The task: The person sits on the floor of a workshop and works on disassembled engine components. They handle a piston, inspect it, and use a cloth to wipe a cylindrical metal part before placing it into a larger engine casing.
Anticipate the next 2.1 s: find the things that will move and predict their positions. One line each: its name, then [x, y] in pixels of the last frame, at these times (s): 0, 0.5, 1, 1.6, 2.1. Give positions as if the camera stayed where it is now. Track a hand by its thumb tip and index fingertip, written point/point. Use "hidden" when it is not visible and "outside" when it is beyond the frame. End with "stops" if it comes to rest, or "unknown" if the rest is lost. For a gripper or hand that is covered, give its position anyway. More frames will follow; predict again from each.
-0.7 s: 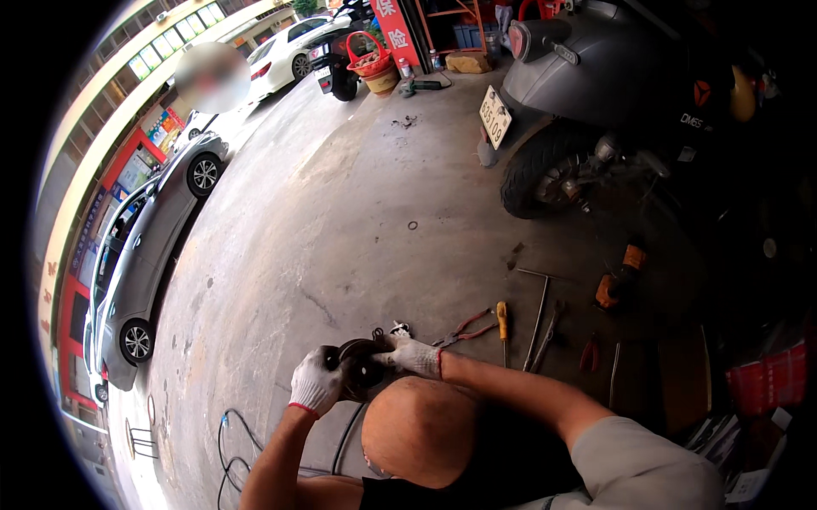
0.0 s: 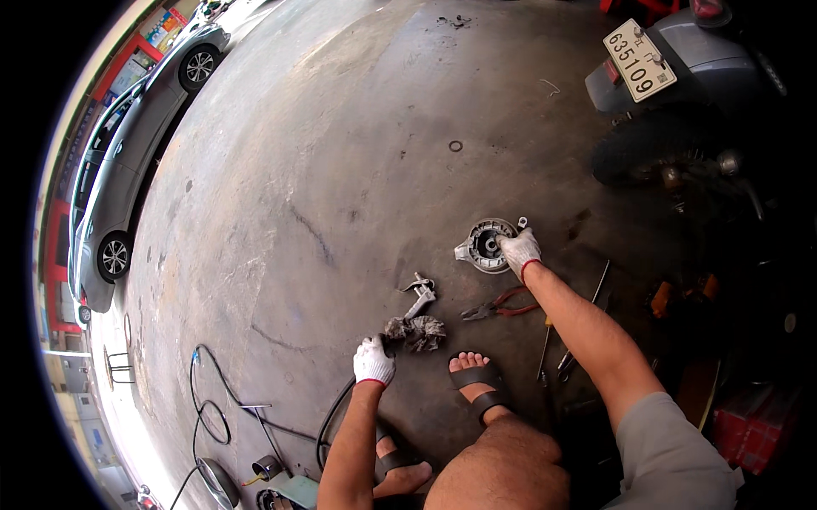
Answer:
silver air blow gun: [420, 296] [395, 290] [397, 283] [425, 293] [439, 286]
dirty rag: [416, 333] [408, 332] [414, 328] [424, 324] [447, 317]
black air hose: [331, 416] [326, 419] [367, 342] [394, 347] [342, 416]
left hand: [388, 353]/[377, 340] [376, 343]/[368, 334] [371, 333]/[374, 339] [402, 331]/[407, 328] [411, 334]/[413, 334]
right hand: [495, 239]/[518, 235] [429, 334]/[413, 316] [425, 302]/[424, 307] [422, 300]/[421, 293] [443, 283]/[439, 280]

